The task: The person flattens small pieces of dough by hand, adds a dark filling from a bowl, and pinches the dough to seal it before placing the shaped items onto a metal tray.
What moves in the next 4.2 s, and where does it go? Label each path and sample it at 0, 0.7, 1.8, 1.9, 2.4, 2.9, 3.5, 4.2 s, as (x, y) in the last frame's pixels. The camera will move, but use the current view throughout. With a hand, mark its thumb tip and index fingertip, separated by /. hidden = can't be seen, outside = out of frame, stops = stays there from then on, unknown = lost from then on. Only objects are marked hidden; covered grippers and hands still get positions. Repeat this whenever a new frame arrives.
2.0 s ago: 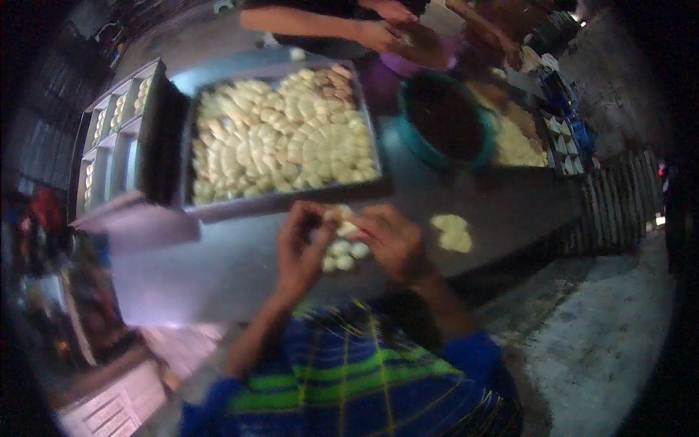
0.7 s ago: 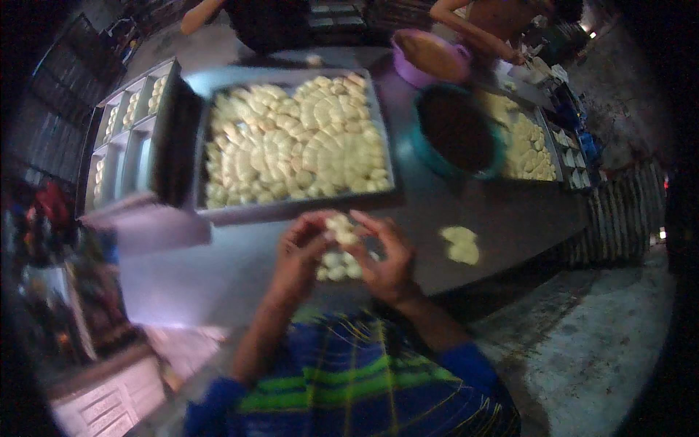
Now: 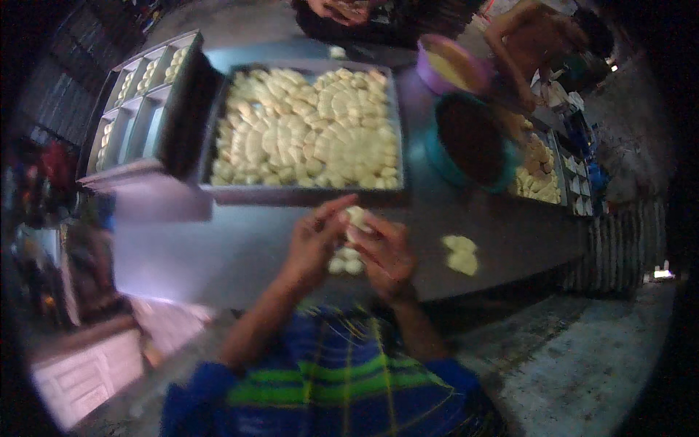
cluster of filled dough balls: (346, 261) (346, 261) (346, 261) (364, 264) (365, 265) (344, 264) (356, 266) (107, 145)
small dough piece: (356, 222) (356, 236) (313, 253) (313, 253) hidden hidden hidden hidden
left hand: (346, 213)/(355, 206) (357, 240)/(355, 239) (356, 268)/(363, 249) (355, 268)/(362, 249) (345, 273)/(347, 239) (339, 274)/(344, 242) (356, 270)/(363, 252) (138, 148)/(136, 151)
right hand: (351, 246)/(354, 228) (363, 237)/(365, 227) (380, 276)/(375, 264) (380, 274)/(375, 263) (361, 276)/(363, 241) (350, 277)/(353, 241) (377, 271)/(375, 251) (146, 135)/(139, 131)

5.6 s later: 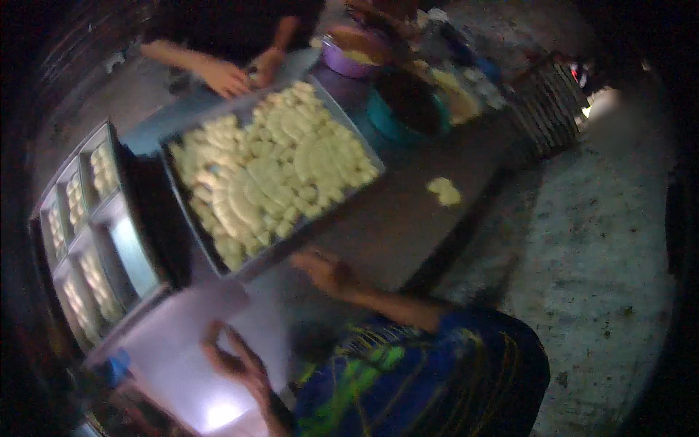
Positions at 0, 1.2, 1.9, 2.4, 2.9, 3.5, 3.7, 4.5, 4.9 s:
small dough piece: hidden (392, 205) (389, 213) (391, 223) (409, 220) (415, 115) (399, 124) (403, 154) (373, 203)
left hand: (225, 333)/(216, 326) (380, 217)/(373, 212) (385, 222)/(378, 216) (386, 220)/(374, 208) (416, 214)/(417, 211) (321, 254)/(321, 254) (324, 257)/(323, 257) (373, 220)/(376, 217) (366, 217)/(366, 209)
right hand: (303, 260)/(296, 255) (404, 206)/(399, 192) (398, 210)/(391, 196) (397, 218)/(386, 210) (417, 221)/(391, 221) (415, 119)/(408, 114) (404, 129)/(398, 126) (415, 159)/(393, 140) (390, 205)/(372, 180)

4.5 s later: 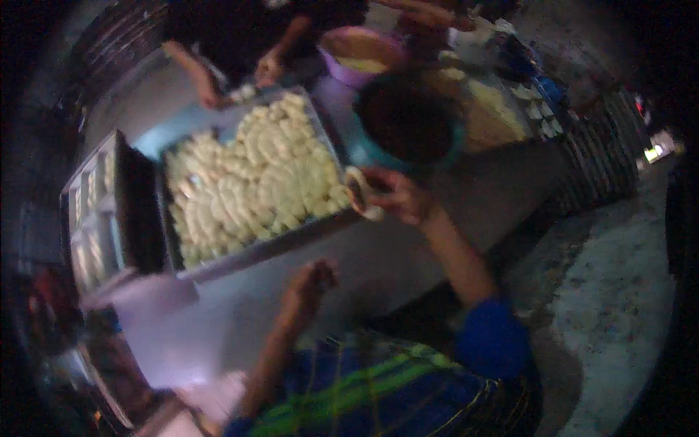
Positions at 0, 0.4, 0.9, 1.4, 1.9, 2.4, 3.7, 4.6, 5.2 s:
small dough piece: (362, 193) (309, 247) (291, 251) (305, 279) (291, 270) (291, 274) (308, 280) (285, 287) (285, 287)
small dough piece: (440, 227) (440, 227) (440, 227) (440, 227) (440, 227) (440, 227) (440, 227) (440, 227) (436, 205)
left hand: (310, 265)/(325, 260) (289, 262)/(303, 251) (286, 258)/(284, 250) (290, 270)/(299, 269) (278, 276)/(286, 265) (283, 278)/(284, 262) (296, 280)/(274, 261) (221, 308)/(212, 290) (248, 287)/(245, 277)
right hand: (375, 202)/(354, 174) (329, 253)/(318, 220) (320, 271)/(304, 256) (322, 277)/(308, 265) (300, 289)/(291, 275) (302, 281)/(303, 270) (308, 277)/(308, 270) (356, 260)/(351, 249) (434, 200)/(434, 195)

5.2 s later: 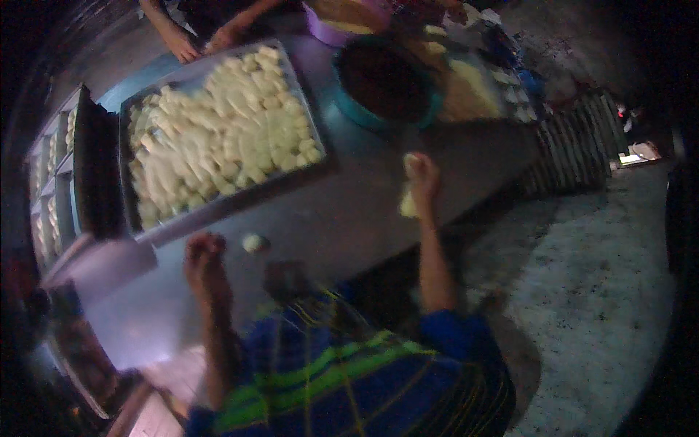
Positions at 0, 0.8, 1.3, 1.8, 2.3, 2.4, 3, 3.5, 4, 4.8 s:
small dough piece: (412, 166) (410, 133) (408, 108) (395, 116) (320, 169) (298, 195) (259, 224) (252, 275) (225, 264) (231, 254)
left hand: (212, 246)/(208, 235) (319, 255)/(317, 235) (258, 224)/(266, 221) (233, 246)/(238, 245) (290, 223)/(308, 215) (291, 219)/(311, 209) (258, 215)/(258, 208) (262, 238)/(269, 231) (247, 230)/(260, 220) (254, 225)/(262, 215)
right hand: (409, 161)/(409, 156) (305, 250)/(294, 244) (400, 116)/(393, 107) (394, 121)/(384, 118) (347, 169)/(329, 137) (328, 194)/(312, 154) (298, 231)/(284, 220) (298, 242)/(287, 226) (270, 253)/(260, 229) (276, 247)/(267, 229)

